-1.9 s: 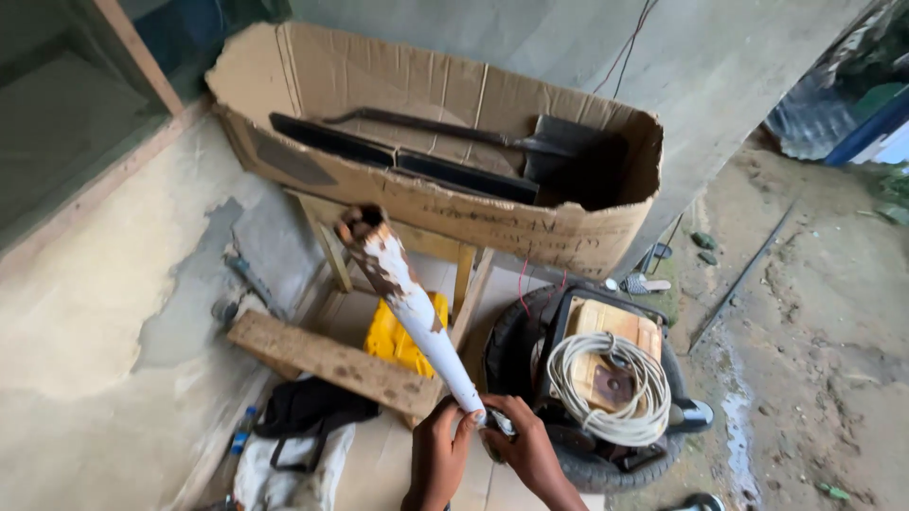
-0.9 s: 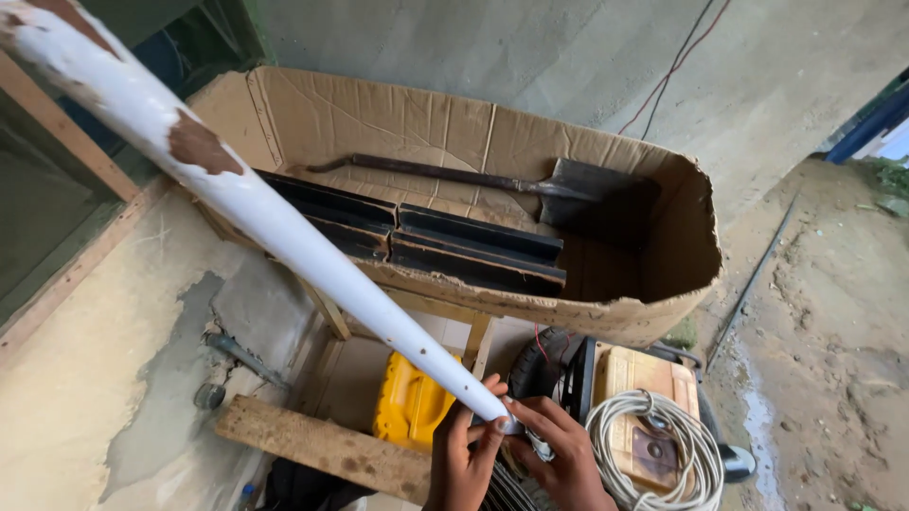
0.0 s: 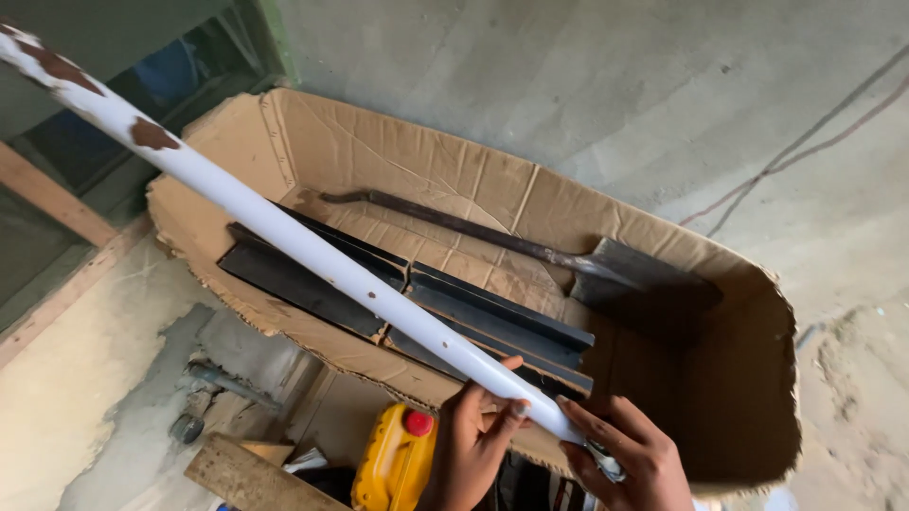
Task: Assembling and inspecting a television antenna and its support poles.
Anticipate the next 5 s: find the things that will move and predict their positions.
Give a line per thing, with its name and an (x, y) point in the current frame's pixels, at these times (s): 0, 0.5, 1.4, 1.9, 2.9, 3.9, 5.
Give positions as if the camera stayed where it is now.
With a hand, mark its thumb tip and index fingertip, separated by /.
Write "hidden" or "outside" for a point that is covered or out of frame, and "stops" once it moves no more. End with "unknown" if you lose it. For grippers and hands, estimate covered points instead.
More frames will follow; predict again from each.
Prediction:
rusty white metal pipe: (334, 267) (399, 214) (439, 191) (420, 211) (414, 258) (417, 273) (412, 274)
crumpled green and silver wrapper: (605, 463) (608, 332) (563, 250) hidden hidden hidden hidden
left hand: (523, 401)/(517, 364) (548, 301)/(526, 271) (519, 239)/(484, 230) (489, 261)/(460, 226) (445, 277)/(444, 280) (452, 284)/(452, 288) (441, 283)/(441, 285)
right hand: (573, 453)/(567, 397) (579, 331)/(575, 296) (550, 255)/(544, 232) (511, 257)/(504, 238) (490, 286)/(491, 274) (485, 295)/(481, 285) (487, 300)/(479, 288)

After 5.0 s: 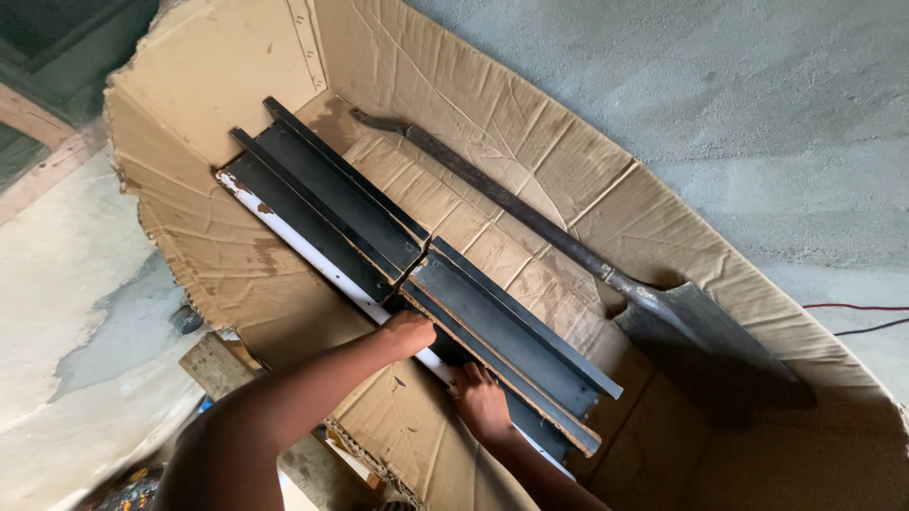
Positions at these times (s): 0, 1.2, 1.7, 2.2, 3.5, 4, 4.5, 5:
rusty white metal pipe: (381, 317) (266, 419) (266, 419) (266, 419) hidden hidden hidden hidden
left hand: (415, 336)/(416, 337) outside outside outside unknown
right hand: (461, 391)/(455, 370) outside outside outside unknown

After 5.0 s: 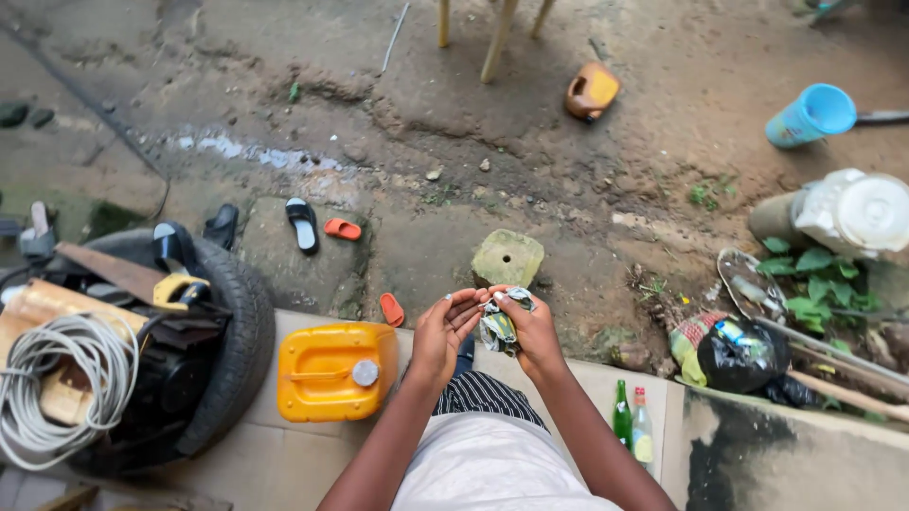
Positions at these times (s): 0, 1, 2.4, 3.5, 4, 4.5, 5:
crumpled green and silver wrapper: (501, 319) (405, 190) (335, 58) outside outside outside outside
left hand: (447, 297)/(471, 293) (362, 199)/(379, 191) (310, 72)/(335, 69) outside outside outside outside
right hand: (501, 297)/(494, 292) (395, 174)/(390, 176) (326, 43)/(321, 49) outside outside outside outside

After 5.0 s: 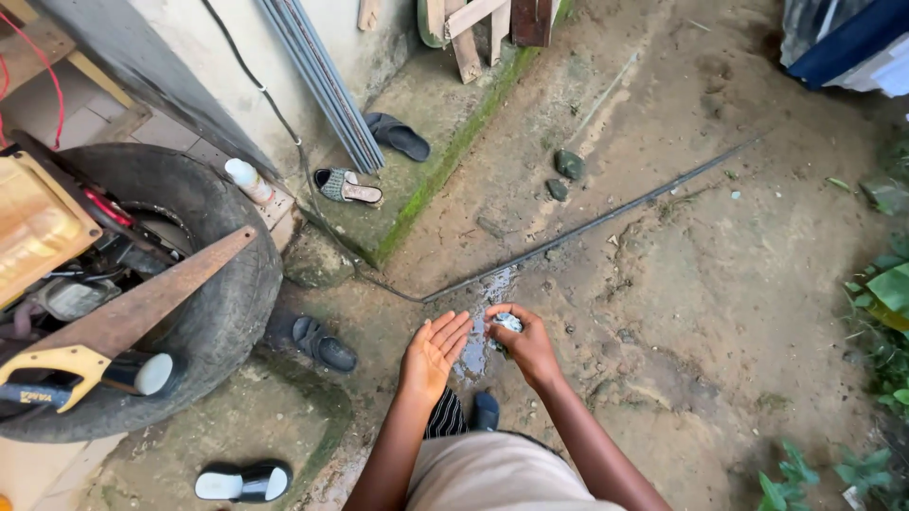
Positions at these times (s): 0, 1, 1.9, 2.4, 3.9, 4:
thin ribbed iron rod: (321, 74) (321, 74) (321, 74) outside outside outside
crumpled green and silver wrapper: (504, 328) (349, 95) outside hidden outside outside
left hand: (427, 322)/(453, 313) (307, 104)/(331, 104) outside outside outside (262, 10)/(243, 3)
right hand: (489, 328)/(487, 317) (342, 89)/(338, 84) outside outside outside outside

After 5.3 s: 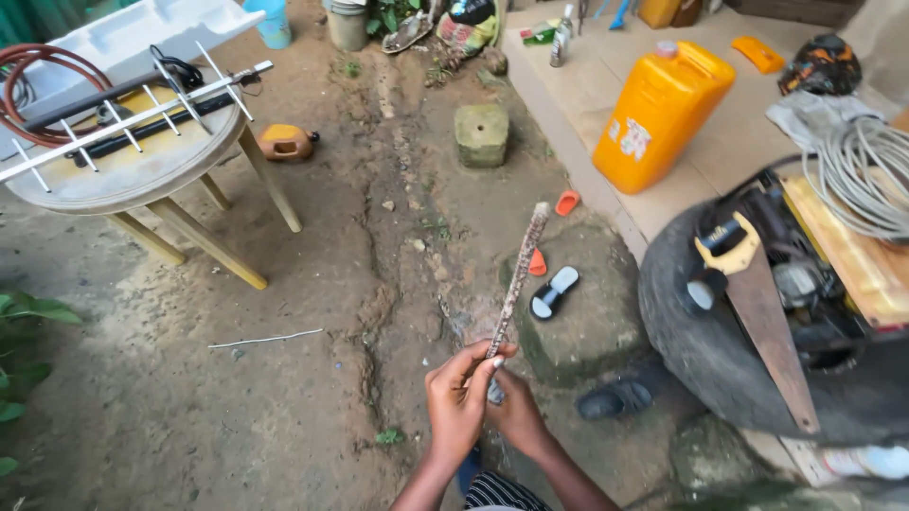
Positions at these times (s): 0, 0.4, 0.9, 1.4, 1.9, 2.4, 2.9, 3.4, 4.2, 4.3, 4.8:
thin ribbed iron rod: (511, 298) (496, 219) (485, 176) (425, 117) (422, 90) (435, 66) (469, 25) (485, 10) (506, 9) (521, 5) outside
crumpled green and silver wrapper: (494, 390) (482, 303) (473, 290) (439, 242) (419, 245) (429, 176) (439, 106) (455, 86) (483, 42) (496, 38) (574, 28)
left hand: (491, 357)/(498, 346) (469, 296)/(472, 283) (468, 240)/(470, 227) (422, 174)/(428, 168) (392, 117)/(396, 113) (397, 73)/(402, 68) (424, 76)/(428, 67) (447, 51)/(450, 46) (479, 11)/(484, 9) (492, 10)/(498, 9) outside
right hand: (477, 394)/(476, 363) (468, 308)/(474, 265) (463, 289)/(464, 273) (428, 244)/(431, 224) (408, 246)/(412, 235) (405, 206)/(410, 201) (429, 106)/(429, 104) (448, 84)/(447, 80) (479, 39)/(481, 36) (492, 35)/(494, 32) (567, 25)/(568, 25)

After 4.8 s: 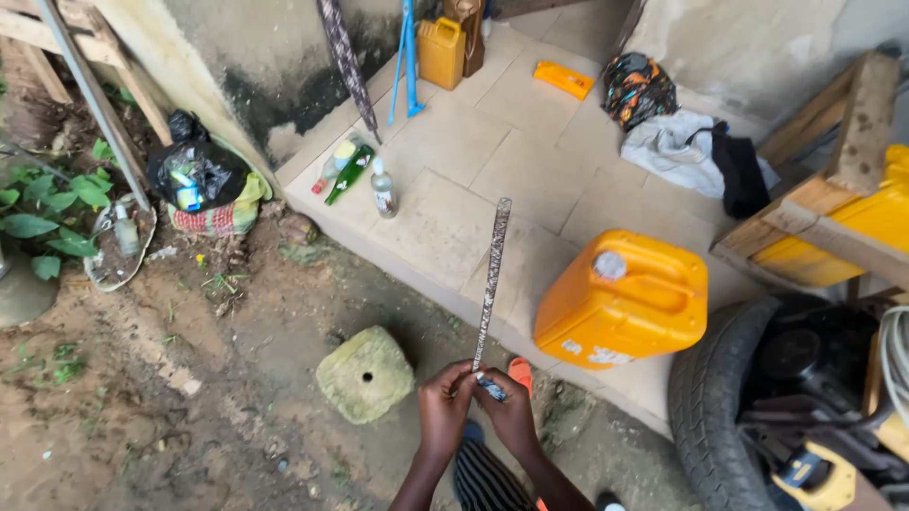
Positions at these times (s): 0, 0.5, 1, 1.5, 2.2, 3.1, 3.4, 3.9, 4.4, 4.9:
thin ribbed iron rod: (487, 308) (531, 201) (548, 134) (586, 67) outside outside outside outside outside outside
crumpled green and silver wrapper: (491, 387) (545, 273) (552, 183) (568, 130) (653, 21) outside outside outside outside outside
left hand: (473, 375)/(477, 365) (533, 243)/(536, 233) (542, 157)/(545, 149) (550, 87)/(560, 90) outside outside outside outside outside outside
right hand: (473, 387)/(474, 382) (529, 269)/(530, 261) (536, 180)/(535, 171) (553, 127)/(555, 118) (641, 19)/(641, 13) outside outside outside outside outside

